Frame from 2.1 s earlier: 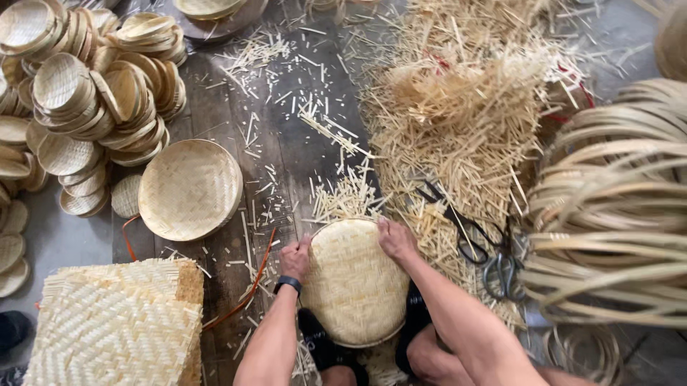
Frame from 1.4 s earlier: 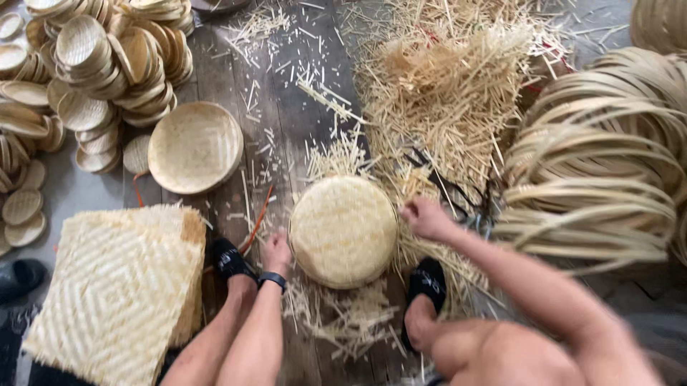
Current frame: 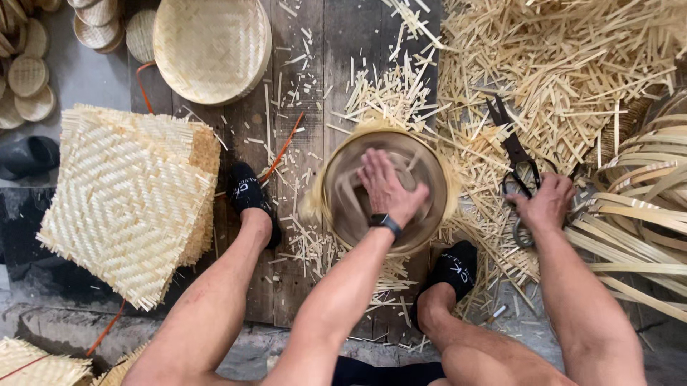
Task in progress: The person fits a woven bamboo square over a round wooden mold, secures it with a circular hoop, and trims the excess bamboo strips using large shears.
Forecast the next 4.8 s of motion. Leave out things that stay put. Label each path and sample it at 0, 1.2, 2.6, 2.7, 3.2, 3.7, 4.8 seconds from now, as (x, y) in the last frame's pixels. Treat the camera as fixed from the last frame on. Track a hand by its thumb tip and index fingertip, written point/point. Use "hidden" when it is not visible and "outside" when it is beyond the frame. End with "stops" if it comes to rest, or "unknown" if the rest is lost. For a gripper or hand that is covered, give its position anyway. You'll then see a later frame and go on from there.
round wooden mold: (384, 191) (381, 189) (379, 200) (381, 199) (381, 200) (380, 205) (371, 202)
round woven bamboo tray with hoop rim: (384, 191) (383, 190) (381, 201) (383, 200) (383, 201) (381, 205) (374, 203)
large black shears: (515, 150) (470, 175) (466, 178) (449, 172) (447, 168) (446, 185) (433, 166)
left hand: (422, 185)/(378, 148) (418, 196)/(396, 155) (417, 216)/(378, 184) (416, 218)/(386, 181) (406, 236)/(396, 189) (394, 246)/(399, 198) (411, 215)/(375, 170)
right hand: (510, 200)/(542, 181) (480, 194)/(501, 194) (478, 200)/(503, 194) (460, 192)/(489, 186) (460, 189)/(485, 177) (456, 207)/(479, 194) (448, 184)/(468, 179)

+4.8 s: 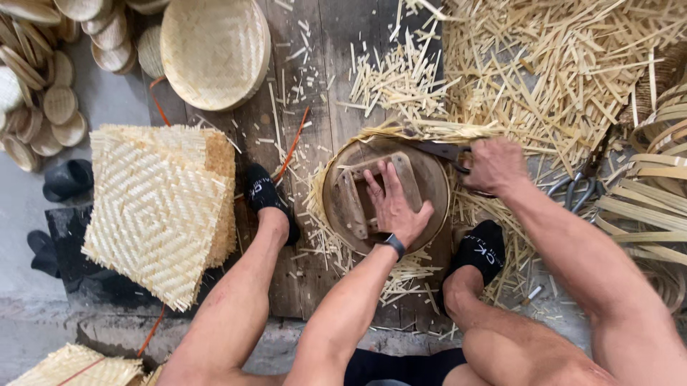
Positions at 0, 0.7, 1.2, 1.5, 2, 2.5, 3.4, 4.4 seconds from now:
large black shears: (449, 152) (476, 163) (467, 160) (442, 149) (440, 155) (448, 150) (507, 131) (537, 127)
left hand: (428, 204)/(385, 162) (412, 238)/(417, 183) (420, 215)/(378, 177) (437, 196)/(387, 171) (431, 216)/(395, 174) (424, 235)/(406, 183) (392, 252)/(412, 207) (416, 141)/(408, 140)
right hand: (466, 169)/(488, 162) (494, 176)/(516, 168) (491, 182)/(511, 174) (466, 175)/(491, 164) (456, 168)/(481, 160) (465, 170)/(487, 153) (530, 153)/(551, 155) (442, 191)/(449, 192)

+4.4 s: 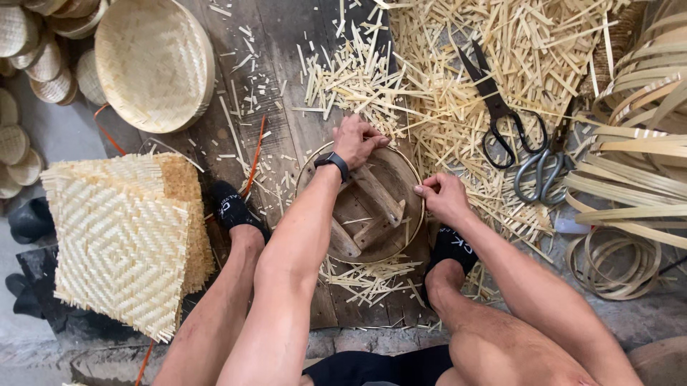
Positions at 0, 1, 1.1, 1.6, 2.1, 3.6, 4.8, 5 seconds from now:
round wooden mold: (363, 203) (373, 199) (374, 201) (371, 174) (341, 224) (437, 202) (377, 147) (377, 147)
round woven bamboo tray with hoop rim: (362, 203) (371, 201) (371, 204) (369, 178) (342, 223) outside stops
square woven bamboo sheet: (120, 252) (120, 252) (120, 252) (120, 252) (120, 252) (120, 252) (64, 253) outside
left hand: (385, 142)/(377, 141) (316, 213)/(315, 213) (318, 216)/(317, 217) (357, 237)/(354, 237) (328, 257)/(320, 262) (340, 162)/(335, 130) (109, 247)/(109, 245) outside
right hand: (418, 189)/(425, 189) (430, 216)/(435, 206) (431, 217)/(435, 206) (431, 197)/(435, 197) (366, 240)/(377, 207) (497, 198)/(459, 170) (432, 193)/(426, 199) (446, 195)/(437, 201)

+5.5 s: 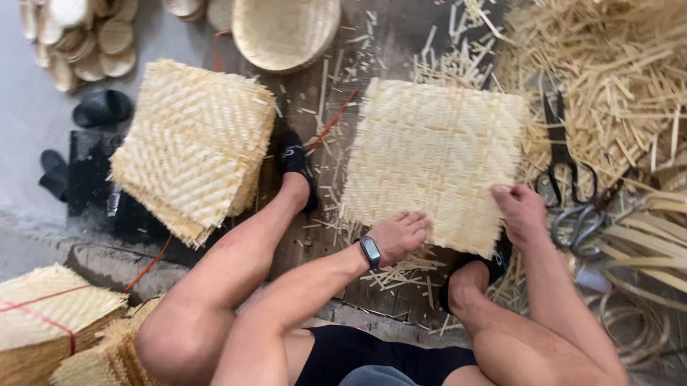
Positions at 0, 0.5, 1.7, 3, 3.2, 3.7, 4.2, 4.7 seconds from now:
square woven bamboo sheet: (435, 163) (433, 158) (419, 159) (403, 159) (426, 168) stops
thin bamboo hoop: hidden hidden hidden outside outside (517, 103) (460, 164) (434, 144)
left hand: (423, 237)/(430, 227) (366, 167)/(356, 167) (356, 170)/(349, 168) (359, 165)/(331, 146) (399, 154)/(367, 112) (399, 149)/(415, 162) (330, 110)/(365, 123) (320, 123)/(333, 142)
right hand: (493, 184)/(494, 187) (489, 183)/(521, 171) (422, 199)/(436, 164) outside outside outside/(661, 154) (613, 107)/(557, 126) (561, 132)/(543, 134)

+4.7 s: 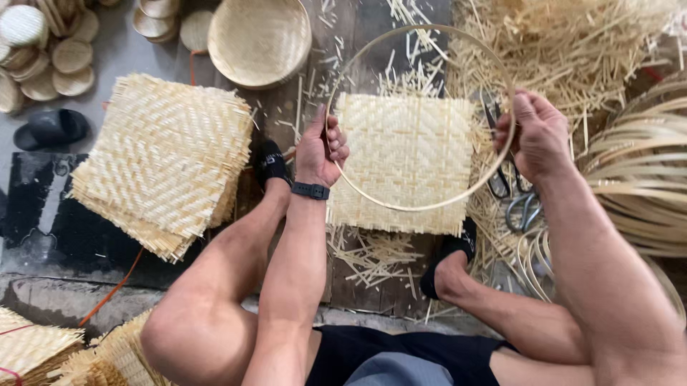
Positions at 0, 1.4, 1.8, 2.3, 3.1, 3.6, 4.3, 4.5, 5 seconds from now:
square woven bamboo sheet: (401, 163) (401, 163) (401, 163) (401, 163) (407, 159) (401, 168) (398, 172) (398, 173) (399, 178)
thin bamboo hoop: (420, 117) (403, 156) (402, 161) (400, 165) (405, 161) (400, 169) (398, 172) (398, 173) (399, 178)
left hand: (317, 106)/(330, 122) (343, 166)/(337, 162) (343, 168)/(338, 164) (341, 169)/(335, 159) (408, 106)/(401, 113) (406, 111)/(394, 127) (406, 111)/(392, 129) (399, 108)/(390, 120) (366, 122)/(360, 136)
right hand: (517, 97)/(504, 103) (462, 160)/(465, 155) (461, 163)/(467, 158) (439, 169)/(453, 151) (416, 111)/(415, 115) (439, 119)/(440, 140) (446, 128)/(438, 152) (446, 130)/(439, 154) (450, 134)/(446, 153)

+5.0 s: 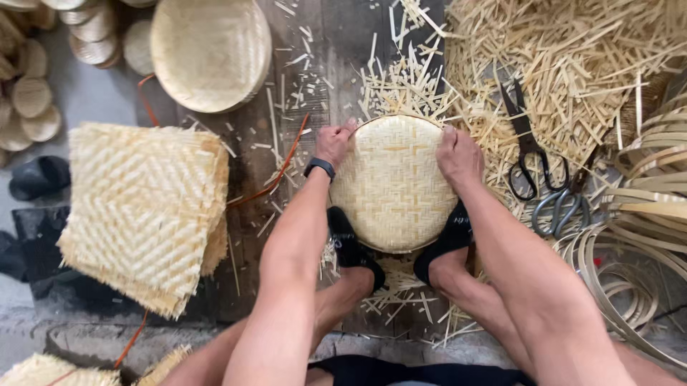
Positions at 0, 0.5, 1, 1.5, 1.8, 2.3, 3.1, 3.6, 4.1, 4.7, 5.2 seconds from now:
round wooden mold: hidden hidden hidden (406, 158) (393, 175) (392, 180) (378, 198) (375, 193) (379, 198) stops
large black shears: (528, 145) (528, 145) (528, 145) (528, 145) (528, 145) (522, 152) (461, 207) (452, 182) (450, 165) (468, 171) (474, 165)
square woven bamboo sheet: (395, 183) (393, 159) (397, 175) (404, 169) (396, 175) (394, 177) (378, 196) (377, 193) (381, 198) stops
thin bamboo hoop: (395, 183) (393, 160) (397, 176) (402, 171) (393, 177) (392, 180) (378, 198) (375, 193) (379, 198) stops
left hand: (349, 121)/(346, 135) (289, 154)/(298, 166) (326, 132)/(328, 146) (264, 142)/(311, 133) (324, 162)/(313, 160) (417, 151)/(363, 140) (416, 193)/(375, 162) (418, 198)/(394, 161) (413, 209)/(400, 164) (403, 234)/(420, 193) (419, 216)/(391, 179)
right hand: (450, 128)/(448, 150) (582, 155)/(605, 154) (443, 190)/(453, 184) (508, 156)/(493, 147) (479, 174)/(476, 187) (514, 193)/(534, 178) (448, 225)/(463, 234) (466, 206)/(483, 202) (461, 182)/(484, 182) (486, 181)/(496, 177) (486, 177)/(506, 173)

